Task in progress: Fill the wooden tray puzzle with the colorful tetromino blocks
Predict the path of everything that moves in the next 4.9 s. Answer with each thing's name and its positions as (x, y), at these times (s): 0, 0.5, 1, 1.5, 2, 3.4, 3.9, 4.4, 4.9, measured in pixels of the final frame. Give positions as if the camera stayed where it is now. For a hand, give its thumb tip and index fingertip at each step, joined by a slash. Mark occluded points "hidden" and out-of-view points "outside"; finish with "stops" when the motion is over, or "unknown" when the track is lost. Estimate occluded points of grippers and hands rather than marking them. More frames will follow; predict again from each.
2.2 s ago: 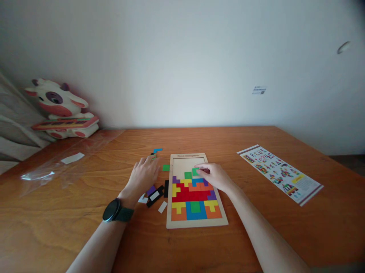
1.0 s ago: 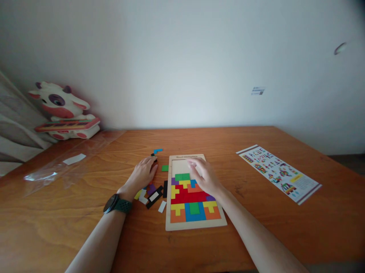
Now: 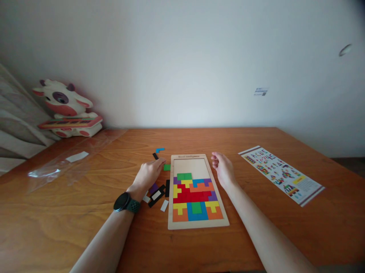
green square block: (167, 168) (167, 167) (164, 169) (169, 166) (191, 167) (203, 176) stops
green square block: hidden hidden (159, 172) hidden hidden (199, 163) (202, 172) (203, 176) (209, 177)
left hand: (164, 164)/(166, 163) (168, 170)/(171, 162) (166, 169)/(168, 171) (165, 167)/(171, 165) (181, 173)/(184, 169) (182, 172)/(182, 173) (180, 179)/(180, 181) (181, 179)/(182, 182) (185, 182)/(190, 179)
right hand: (214, 154)/(214, 155) (213, 154)/(213, 156) (213, 153)/(212, 156) (184, 178)/(177, 172) (193, 166)/(192, 167) (200, 163)/(197, 156) (203, 171)/(201, 169) (201, 172)/(200, 171) (208, 158)/(206, 161)

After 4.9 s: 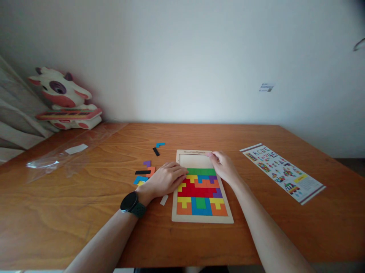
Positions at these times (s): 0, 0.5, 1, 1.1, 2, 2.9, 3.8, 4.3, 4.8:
small purple block: (147, 163) (147, 163) (148, 163) (149, 163) (151, 163) (165, 166) (182, 167) (184, 166) (181, 168)
left hand: (185, 177)/(190, 174) (185, 179)/(188, 170) (153, 154)/(155, 151) (149, 154)/(150, 152) (157, 166)/(153, 163) (166, 171)/(163, 166) (182, 170)/(186, 166) (175, 165)/(180, 164) (175, 168)/(179, 165)
right hand: (210, 154)/(207, 157) (204, 159)/(203, 164) (201, 159)/(203, 166) (201, 158)/(203, 167) (203, 155)/(199, 159) (202, 156)/(199, 160) (187, 169)/(183, 164) (186, 168)/(182, 165) (182, 167)/(180, 166)

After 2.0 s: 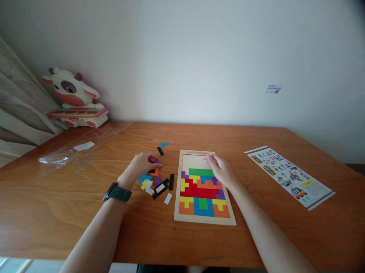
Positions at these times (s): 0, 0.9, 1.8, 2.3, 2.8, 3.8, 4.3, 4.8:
small purple block: (155, 162) (169, 166) (187, 167) (188, 166) (185, 168) (184, 171) stops
orange U-shaped block: (155, 172) (155, 172) (155, 172) (155, 172) (155, 172) (155, 172) (155, 172) (162, 167)
black bar block: (147, 171) (147, 171) (147, 171) (147, 171) (147, 171) (147, 171) (147, 171) (156, 172)
left hand: (161, 165)/(157, 162) (170, 171)/(167, 165) (186, 170)/(190, 166) (179, 165)/(184, 163) (179, 168)/(183, 165) (172, 160)/(175, 159) (149, 190)/(153, 170) (153, 179)/(149, 174)
right hand: (208, 156)/(203, 160) (206, 157)/(203, 160) (191, 169)/(187, 164) (190, 168)/(186, 165) (186, 167)/(184, 166) (194, 162)/(193, 167) (208, 154)/(207, 158) (207, 156)/(205, 160)

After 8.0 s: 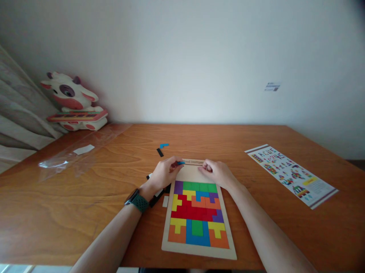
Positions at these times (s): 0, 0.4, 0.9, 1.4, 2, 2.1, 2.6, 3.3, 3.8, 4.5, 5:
blue L-shaped block: (180, 163) (178, 166) (182, 165) (179, 175) (178, 179) stops
blue L-shaped block: (164, 145) (164, 145) (164, 145) (164, 145) (164, 145) (164, 145) (164, 145) (168, 148) (170, 149) (191, 165) (188, 163)
left hand: (182, 166)/(182, 163) (179, 167)/(181, 166) (184, 167)/(184, 174) (172, 162)/(173, 159) (177, 170)/(177, 167) (178, 171)/(178, 168) (178, 172)/(177, 169) (142, 152)/(140, 154) (150, 153)/(147, 153) (169, 159)/(165, 157) (183, 172)/(183, 167)
right hand: (199, 168)/(202, 171) (199, 169)/(197, 162) (187, 169)/(184, 166) (183, 175)/(179, 176) (181, 180)/(180, 180) (182, 180)/(180, 179) (182, 178)/(183, 181) (163, 152)/(157, 147) (169, 151)/(167, 148) (189, 162)/(188, 155) (190, 164)/(189, 161)

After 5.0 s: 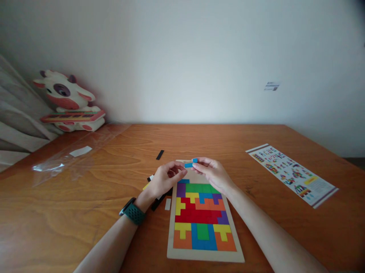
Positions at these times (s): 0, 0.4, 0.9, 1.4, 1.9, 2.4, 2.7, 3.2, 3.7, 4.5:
blue L-shaped block: (191, 164) (189, 167) (189, 173) (189, 178) stops
orange U-shaped block: (165, 171) (165, 171) (165, 171) (165, 171) (165, 171) (163, 169) (164, 164) (181, 170) (193, 170) (198, 178)
left hand: (186, 173)/(186, 168) (183, 167)/(183, 167) (183, 175)/(182, 172) (181, 172)/(183, 169) (168, 162)/(166, 164) (170, 174)/(167, 165) (171, 168)/(167, 164) (185, 178)/(182, 174) (182, 169)/(180, 166) (169, 168)/(171, 167)
right hand: (193, 165)/(191, 162) (191, 171)/(186, 167) (191, 175)/(188, 172) (189, 175)/(186, 178) (193, 168)/(191, 171) (192, 168)/(190, 172) (192, 167)/(190, 170) (191, 171)/(186, 167) (197, 171)/(194, 167) (199, 177)/(198, 178)

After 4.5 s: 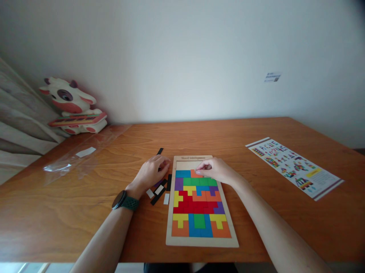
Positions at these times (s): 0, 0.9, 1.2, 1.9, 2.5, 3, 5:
purple block: (156, 182) (156, 182) (156, 182) (156, 182) (163, 177) stops
small white rectangular block: hidden hidden hidden (158, 174) (166, 169) stops
left hand: (167, 165)/(169, 163) (167, 163)/(168, 164) (165, 164)/(161, 167) (157, 181)/(160, 169) (160, 176)/(158, 171) (163, 181)/(162, 174) (151, 187)/(150, 175)
right hand: (196, 172)/(196, 173) (196, 176)/(195, 175) (196, 166)/(197, 171) stops

